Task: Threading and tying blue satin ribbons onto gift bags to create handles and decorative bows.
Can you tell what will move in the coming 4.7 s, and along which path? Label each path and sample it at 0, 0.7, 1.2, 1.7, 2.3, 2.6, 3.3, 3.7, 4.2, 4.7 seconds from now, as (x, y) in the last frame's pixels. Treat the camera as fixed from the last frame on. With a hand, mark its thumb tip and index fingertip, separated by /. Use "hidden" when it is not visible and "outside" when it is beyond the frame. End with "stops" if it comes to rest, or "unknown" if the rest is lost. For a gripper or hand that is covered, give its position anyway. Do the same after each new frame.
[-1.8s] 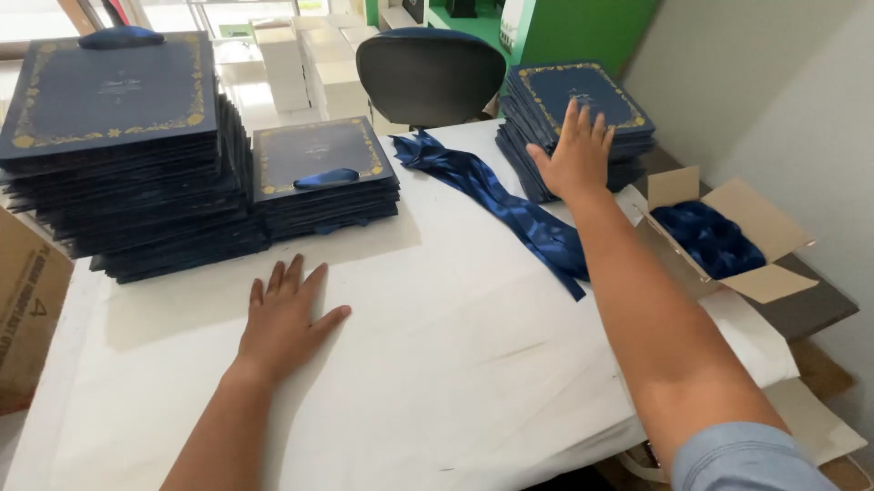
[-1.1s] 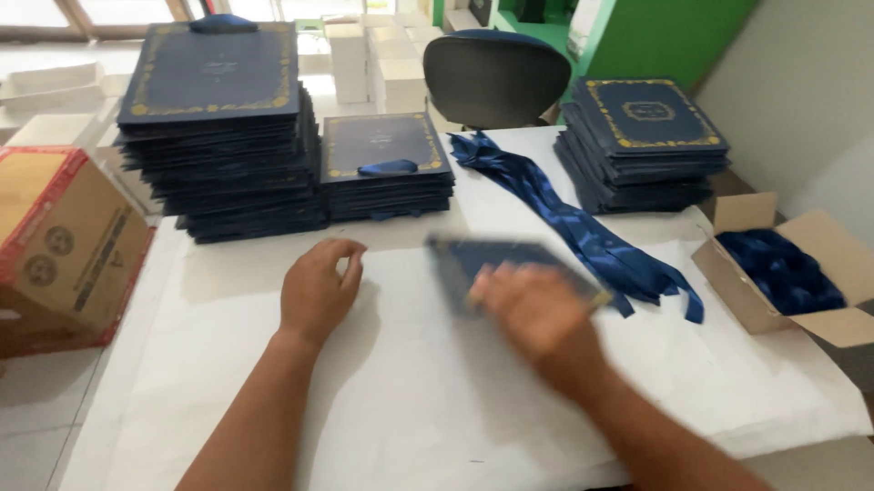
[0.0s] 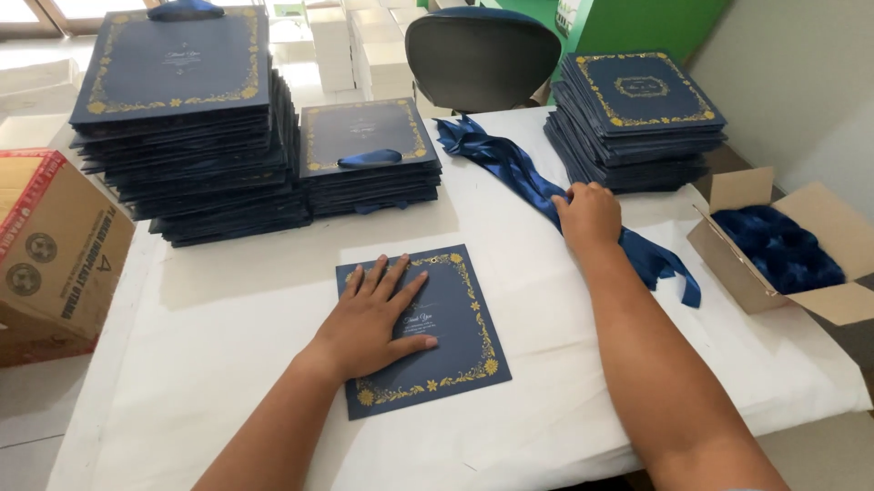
blue satin ribbon: hidden (578, 231) (522, 253) (593, 313) (557, 293) (555, 293) (533, 275) (533, 285) stops
left hand: (440, 340)/(425, 277) (445, 327)/(425, 222) (413, 297)/(387, 315) (405, 286)/(401, 293) (430, 310)/(416, 260) (421, 281)/(420, 289) (412, 283)/(411, 276) (413, 282)/(414, 276) (412, 287)/(416, 281) (410, 292)/(417, 278)
right hand: (561, 199)/(571, 198) (481, 224)/(479, 222) (593, 228)/(605, 241) (454, 287)/(452, 270) (434, 291)/(431, 295) (429, 272)/(424, 277) (423, 281)/(423, 268) (426, 281)/(424, 280) (432, 287)/(426, 285) (421, 278)/(420, 281)

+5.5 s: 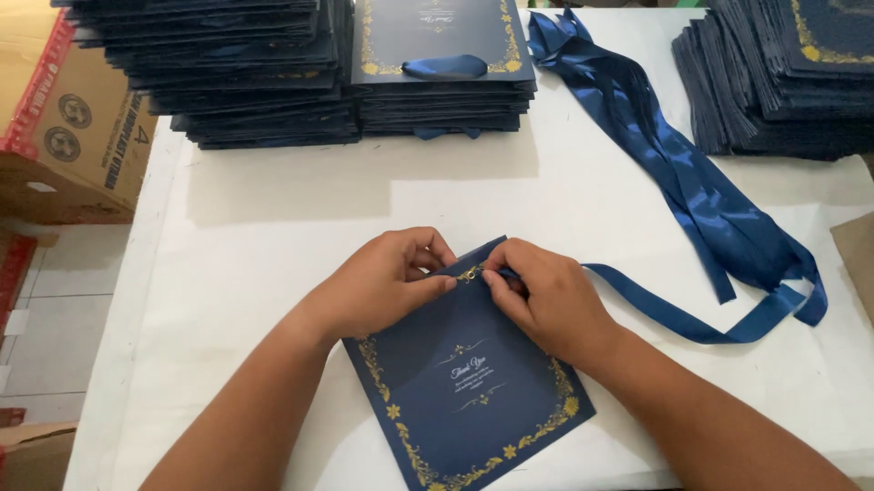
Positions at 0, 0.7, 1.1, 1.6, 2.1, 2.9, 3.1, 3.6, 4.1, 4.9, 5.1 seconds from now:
navy gift bag with gold floral border: (467, 368) (474, 368) (478, 371) (481, 371) (477, 367) (488, 368) (489, 367) (516, 365) stops
blue satin ribbon: (649, 303) (642, 301) (643, 303) (642, 305) (599, 269) (451, 212) (395, 219) (405, 254) (500, 254) (500, 267) (500, 269)
left hand: (450, 285)/(454, 273) (463, 286)/(476, 276) (474, 291)/(476, 277) (472, 287)/(482, 270) (389, 209)/(395, 185) (457, 208)/(464, 208) (307, 159)/(330, 177) (350, 162)/(356, 171) (510, 287)/(480, 251) (483, 258)/(476, 258) (485, 258)/(487, 246)
right hand: (487, 272)/(490, 275) (488, 280)/(497, 285) (484, 283)/(494, 288) (486, 291)/(491, 274) (484, 288)/(476, 230) (474, 293)/(485, 253) (478, 300)/(477, 242) (500, 298)/(511, 227) (539, 257)/(520, 263) (508, 260)/(504, 248) (512, 257)/(506, 251)

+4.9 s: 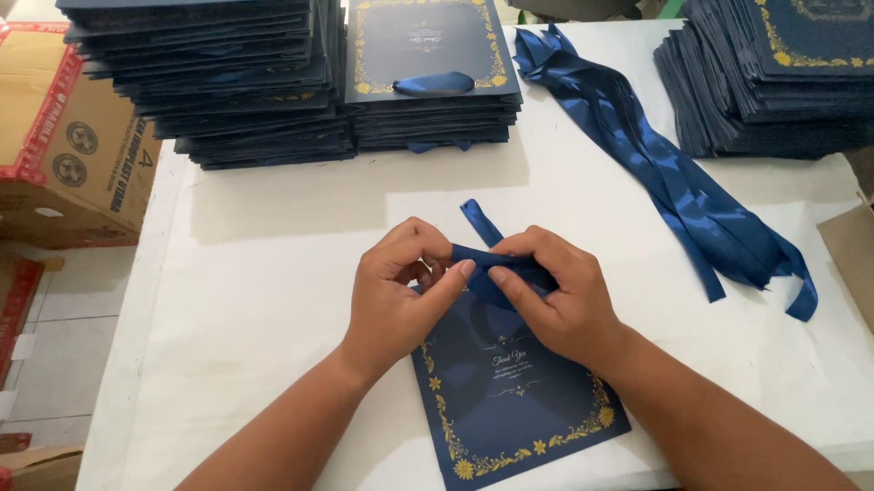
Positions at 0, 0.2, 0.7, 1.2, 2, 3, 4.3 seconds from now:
blue satin ribbon: (486, 270) (486, 272) (492, 288) (490, 290) (493, 297) (595, 279) (576, 257)
left hand: (470, 262)/(464, 263) (471, 262)/(473, 251) (477, 267)/(478, 258) (476, 272)/(480, 262) (475, 284)/(479, 274) (471, 308)/(438, 276) (463, 290)/(470, 286)
right hand: (494, 263)/(490, 252) (497, 260)/(492, 255) (493, 265)/(487, 258) (495, 264)/(492, 265) (487, 268)/(480, 267) (810, 144)/(791, 148) (471, 293)/(480, 296)

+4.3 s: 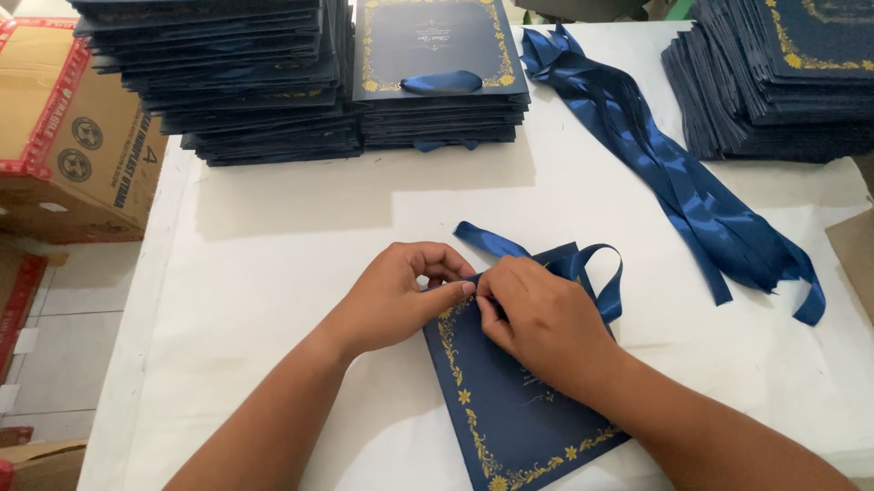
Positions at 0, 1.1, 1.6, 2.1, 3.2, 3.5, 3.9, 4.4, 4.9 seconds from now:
navy gift bag with gold floral border: (527, 366) (532, 370) (529, 363) (527, 359) (530, 364) (540, 369) (490, 398) stops
blue satin ribbon: (584, 259) (576, 261) (582, 262) (586, 253) (476, 313) (512, 307) (493, 326) (500, 311) (482, 292)
left hand: (469, 292)/(476, 287) (460, 277)/(485, 284) (462, 317)/(482, 303) (461, 315)/(473, 298) (380, 198)/(355, 169) (455, 272)/(409, 292) (436, 263)/(423, 274) (491, 330)/(466, 279) (471, 281)/(456, 301)
right hand: (478, 294)/(486, 297) (486, 296)/(495, 302) (482, 311)/(492, 313) (477, 314)/(491, 317) (461, 345)/(457, 280) (567, 191)/(546, 199) (512, 281)/(518, 281) (530, 257)/(547, 267) (522, 297)/(505, 288)

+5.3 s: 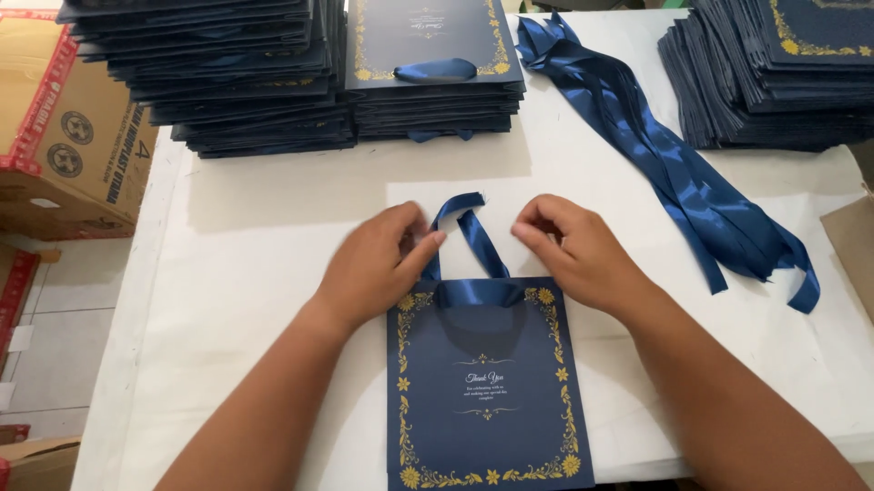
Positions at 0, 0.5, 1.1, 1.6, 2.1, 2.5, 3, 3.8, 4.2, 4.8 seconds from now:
navy gift bag with gold floral border: (488, 383) (488, 383) (487, 394) (491, 381) (491, 381) (491, 381) (491, 381) (491, 381) (491, 381) (494, 322)
blue satin ribbon: (478, 291) (480, 289) (476, 308) (475, 298) (473, 291) (476, 287) (473, 238) (478, 234) (475, 231) (463, 183)
left hand: (443, 234)/(427, 244) (437, 236)/(423, 248) (435, 241)/(422, 253) (442, 237)/(423, 240) (434, 186)/(431, 188) (433, 188)/(441, 182) (456, 189)/(461, 190) (464, 199)/(470, 170) (468, 183)/(471, 176) (431, 143)/(441, 150)
right hand: (514, 226)/(516, 236) (502, 231)/(510, 235) (500, 249)/(516, 257) (502, 213)/(509, 219) (491, 206)/(511, 179) (486, 191)/(477, 180) (470, 194)/(469, 180) (466, 189)/(460, 190) (465, 192)/(459, 195) (452, 213)/(468, 223)

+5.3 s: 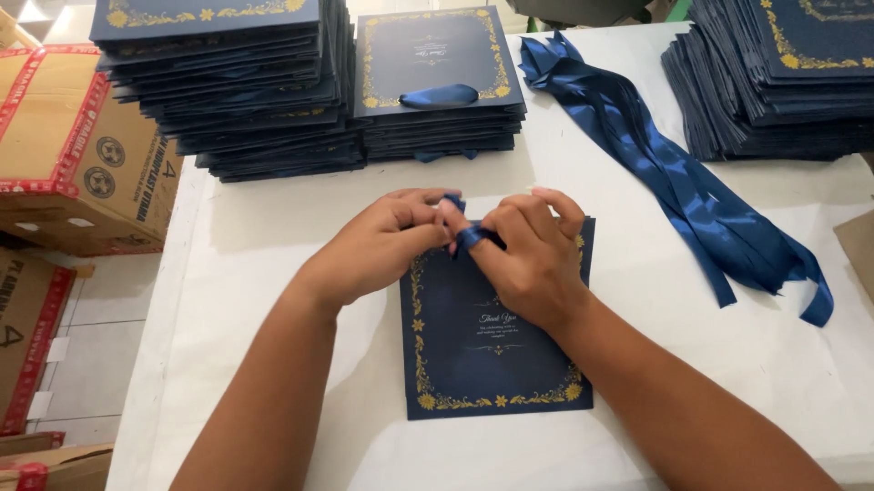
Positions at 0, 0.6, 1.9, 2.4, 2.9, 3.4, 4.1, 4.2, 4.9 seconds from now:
navy gift bag with gold floral border: (497, 321) (483, 335) (480, 334) (480, 334) (480, 334) (491, 329) stops
blue satin ribbon: (468, 236) (456, 231) (449, 237) (459, 236) (462, 232) (465, 236) stops
left hand: (462, 233)/(470, 250) (445, 236)/(439, 244) (452, 241)/(443, 233) (448, 223)/(455, 213) (455, 223)/(460, 223) (457, 206)/(468, 209) (471, 226)/(467, 215) (469, 229)/(466, 220) (450, 219)/(457, 221)
right hand: (465, 223)/(466, 236) (455, 237)/(463, 242) (460, 237)/(465, 249) (477, 229)/(467, 233) (471, 220)/(471, 235) (474, 211)/(470, 206) (476, 216)/(475, 213) (474, 218)/(476, 216) (464, 218)/(465, 217)

